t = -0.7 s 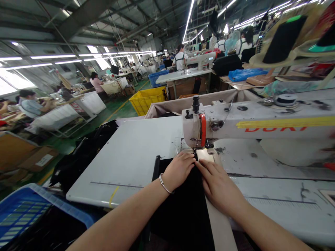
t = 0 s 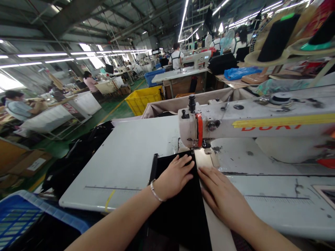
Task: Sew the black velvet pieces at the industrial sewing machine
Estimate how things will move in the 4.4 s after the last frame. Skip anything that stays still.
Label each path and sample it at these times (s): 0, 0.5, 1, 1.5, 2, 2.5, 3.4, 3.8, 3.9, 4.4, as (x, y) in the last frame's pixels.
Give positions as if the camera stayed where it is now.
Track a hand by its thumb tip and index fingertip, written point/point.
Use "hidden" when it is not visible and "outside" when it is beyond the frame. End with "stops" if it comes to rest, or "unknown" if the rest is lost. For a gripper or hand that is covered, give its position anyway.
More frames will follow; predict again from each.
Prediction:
black velvet piece with zipper edge: (179, 204) (173, 200) (172, 207) (172, 202) (173, 186) (171, 166) (171, 143) (170, 137) (170, 134) (170, 132)
beige fabric panel: (214, 213) (210, 199) (211, 201) (209, 191) (208, 185) (207, 172) (203, 158) (201, 153) stops
left hand: (193, 182)/(198, 167) (192, 249)/(206, 229) (195, 250)/(207, 231) outside/(207, 230) (195, 190)/(200, 175) (195, 197)/(202, 185) (189, 173)/(196, 171) (189, 162)/(194, 161) (188, 158)/(194, 158) (186, 154)/(192, 155)
right hand: (205, 191)/(198, 173) outside/(205, 238) outside/(208, 246) (221, 231)/(202, 211) (213, 222)/(199, 203) (212, 208)/(199, 192) (206, 183)/(196, 170) (203, 172)/(196, 162) (203, 168)/(196, 159) (202, 165)/(195, 154)

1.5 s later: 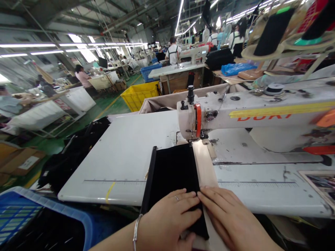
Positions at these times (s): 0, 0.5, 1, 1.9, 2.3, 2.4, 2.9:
black velvet piece with zipper edge: (174, 181) (174, 171) (172, 153) (171, 133) (169, 128) (170, 125) (170, 123)
beige fabric panel: (206, 178) (205, 174) (204, 162) (200, 149) (199, 145) stops
left hand: (196, 230)/(204, 211) (193, 178)/(198, 165) (194, 184)/(200, 173) (187, 163)/(194, 161) (187, 153)/(192, 153) (187, 150)/(192, 150) (184, 146)/(190, 147)
right hand: (216, 212)/(200, 196) (210, 206)/(197, 189) (209, 193)/(197, 180) (204, 172)/(194, 161) (201, 162)/(194, 153) (200, 159)/(194, 150) (199, 156)/(193, 146)

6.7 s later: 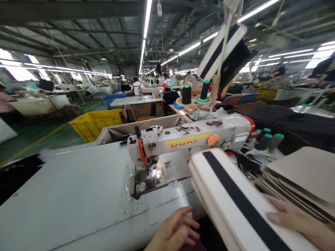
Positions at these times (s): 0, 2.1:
stack of beige fabric panels: (236, 202) (187, 173)
left hand: (183, 224)/(190, 205) (148, 192)/(152, 185)
right hand: (252, 206)/(235, 191) (182, 237)/(184, 207)

